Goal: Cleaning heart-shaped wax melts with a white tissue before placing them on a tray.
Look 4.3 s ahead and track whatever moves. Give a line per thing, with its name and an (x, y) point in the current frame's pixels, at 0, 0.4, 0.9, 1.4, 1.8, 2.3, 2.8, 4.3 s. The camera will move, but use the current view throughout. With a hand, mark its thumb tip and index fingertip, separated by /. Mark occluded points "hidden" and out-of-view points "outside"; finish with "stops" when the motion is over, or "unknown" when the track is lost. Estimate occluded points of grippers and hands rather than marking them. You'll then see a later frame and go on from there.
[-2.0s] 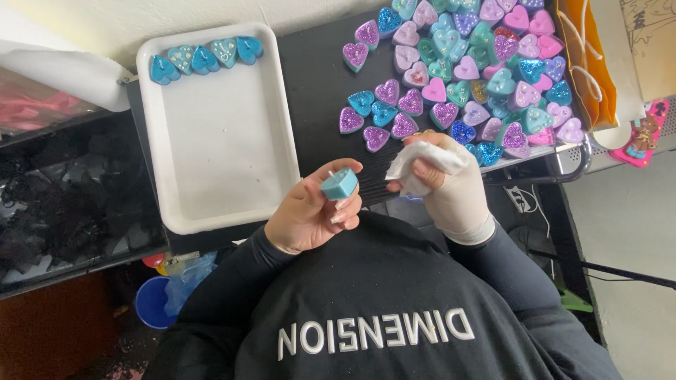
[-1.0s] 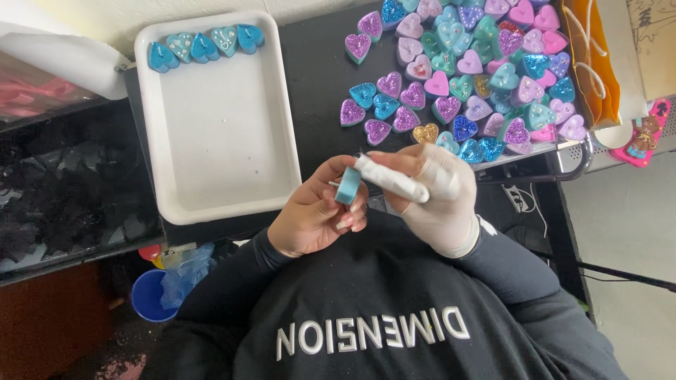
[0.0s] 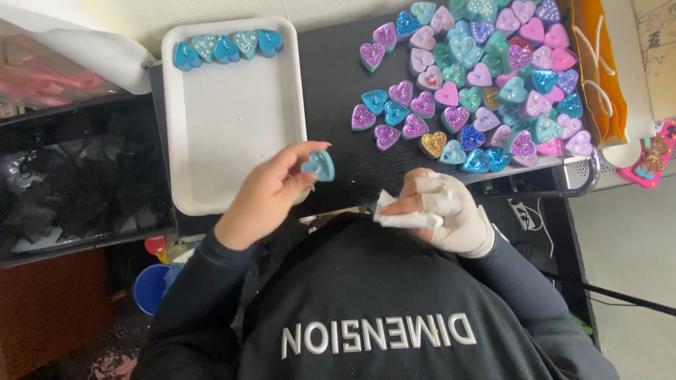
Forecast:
white tissue: (401, 214) (408, 199) (405, 201) (410, 205) (533, 220) (539, 163) (545, 161) (373, 191)
light blue heart wax melt: (318, 166) (279, 94) (277, 67) (279, 59) stops
mint heart wax melt with purple glitter top: (521, 145) (521, 145) (521, 145) (521, 145) (521, 145) (521, 145) (533, 141) (357, 199)
left hand: (319, 182)/(326, 150) (275, 91)/(270, 86) (281, 81)/(256, 57) (279, 79)/(260, 43) (358, 191)/(349, 158) (377, 190)/(371, 176) (380, 193)/(377, 180) (344, 187)/(356, 169)
right hand: (399, 229)/(380, 235) (399, 209)/(388, 196) (397, 208)/(387, 197) (404, 210)/(393, 200) (497, 218)/(493, 222) (508, 148)/(550, 151) (517, 145)/(554, 150) (370, 214)/(357, 174)

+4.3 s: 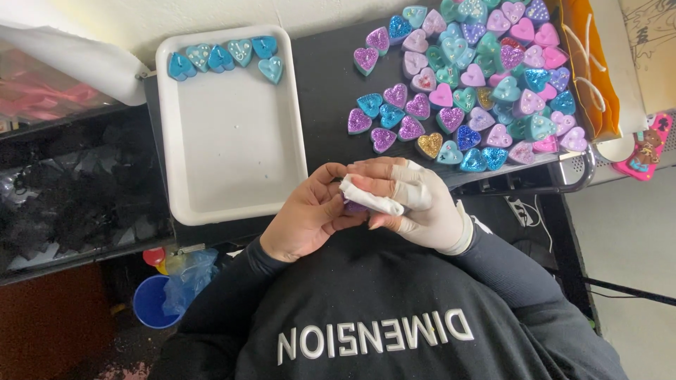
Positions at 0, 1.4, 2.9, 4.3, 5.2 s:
white tissue: (370, 197) (405, 170) (383, 200) (387, 191) (393, 187)
mint heart wax melt with purple glitter top: (354, 205) (338, 177) (346, 192) stops
left hand: (341, 194)/(351, 176) (321, 192)/(352, 158) (331, 202)/(364, 173) (341, 198)/(367, 182) (330, 194)/(369, 180)
right hand: (368, 220)/(353, 182) (409, 169)/(408, 141) (364, 195)/(358, 186) (377, 179)/(377, 180) (384, 176)/(391, 169)

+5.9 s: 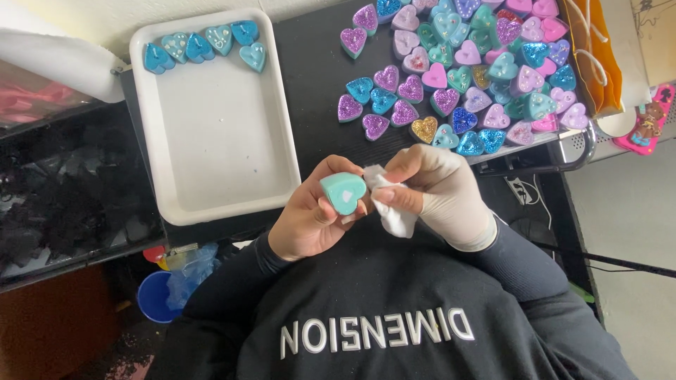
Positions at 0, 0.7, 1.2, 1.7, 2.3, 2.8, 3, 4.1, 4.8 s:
white tissue: (391, 205) (400, 210) (376, 199) (408, 199) (377, 179) (367, 174) (379, 186) (365, 189) (379, 193)
mint heart wax melt with purple glitter top: (343, 193) (351, 206) (351, 201) (343, 173) (346, 158) (350, 158) stops
left hand: (322, 204)/(355, 174) (327, 212)/(363, 187) (338, 210)/(361, 178) (310, 173)/(361, 168) (314, 153)/(366, 161) (320, 152)/(369, 159) (322, 152)/(370, 157) (329, 160)/(384, 164) (323, 163)/(375, 160)
right hand: (382, 199)/(386, 187) (391, 208)/(400, 200) (377, 201)/(374, 188) (404, 188)/(405, 183) (363, 195)/(373, 192) (367, 184)/(362, 172) (373, 186)/(357, 173) (365, 196)/(366, 188) (373, 198)/(371, 199)

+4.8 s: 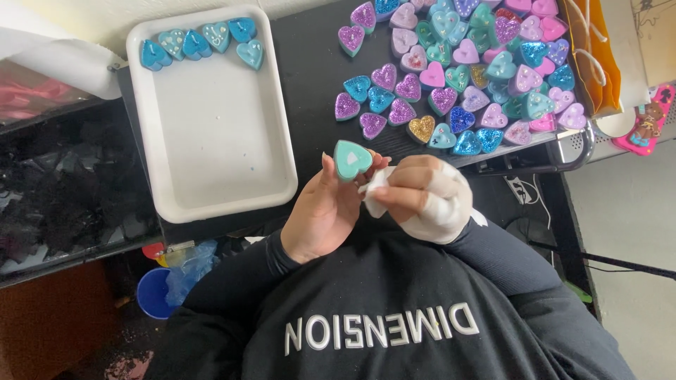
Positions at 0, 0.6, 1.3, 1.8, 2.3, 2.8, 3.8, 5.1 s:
white tissue: (377, 192) (386, 185) (398, 181) (375, 191) (369, 189) (381, 194) (558, 125) (431, 165)
mint heart wax melt with purple glitter top: (352, 159) (347, 158) (335, 166) (230, 143) (216, 84) (230, 53) stops
pale teal heart wax melt with beads: (539, 104) (539, 104) (539, 104) (539, 104) (539, 104) (539, 104) (546, 98) (402, 135)
left hand: (321, 161)/(373, 159) (317, 155)/(371, 160) (330, 179)/(337, 152) (232, 152)/(234, 125) (236, 96)/(204, 79) (262, 67)/(210, 51) (347, 176)/(332, 172) (369, 151)/(355, 113)
right hand: (372, 197)/(369, 198) (376, 188)/(380, 189) (415, 163)/(419, 164) (386, 168)/(383, 164) (379, 173)/(377, 169) (392, 173)/(387, 170) (533, 113)/(571, 101) (403, 172)/(424, 160)

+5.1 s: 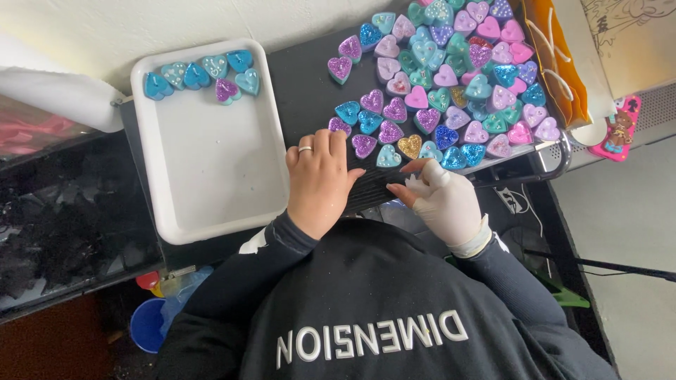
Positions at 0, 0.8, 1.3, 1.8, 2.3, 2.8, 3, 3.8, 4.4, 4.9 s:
white tissue: (417, 185) (553, 146) (524, 112) (433, 198) (428, 212) (403, 212) (400, 203) (385, 206) (382, 211) (377, 221)
lilac heart wax melt with beads: (503, 98) (503, 98) (506, 99) (397, 197) (351, 191) (358, 206) (362, 208) (359, 217) (352, 224) (349, 225)
left hand: (360, 174)/(345, 140) (394, 176)/(395, 143) (393, 181)/(387, 143) (400, 217)/(405, 175) (336, 186)/(371, 178) (356, 226)/(365, 186) (366, 232)/(366, 190) (369, 234)/(366, 199) (358, 239)/(353, 206) (348, 237)/(348, 206)
right hand: (392, 192)/(411, 180) (524, 137)/(566, 117) (491, 111)/(524, 106) (411, 227)/(405, 183) (445, 188)/(418, 161) (397, 233)/(402, 175) (391, 219)/(411, 187) (385, 224)/(380, 218) (384, 224)/(378, 223) (373, 232)/(362, 232)

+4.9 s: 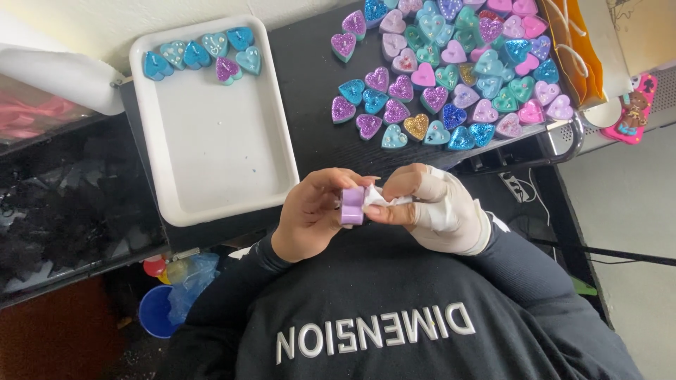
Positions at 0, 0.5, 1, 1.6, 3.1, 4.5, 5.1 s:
white tissue: (380, 198) (380, 192) (400, 194) (373, 168) (383, 187) (375, 163) (392, 180)
lilac heart wax melt with beads: (352, 205) (356, 210) (363, 201) (357, 194) (337, 184) (346, 189) (330, 180)
left hand: (350, 216)/(351, 184) (362, 209)/(358, 187) (368, 208)/(359, 182) (366, 203)/(357, 175) (316, 188)/(360, 174) (352, 211)/(348, 171) (318, 191)/(352, 166)
right hand: (376, 210)/(365, 209) (395, 205)/(378, 205) (409, 195)/(402, 194) (379, 187)/(370, 175) (391, 210)/(367, 212) (359, 183)/(353, 181) (401, 170)/(393, 154)

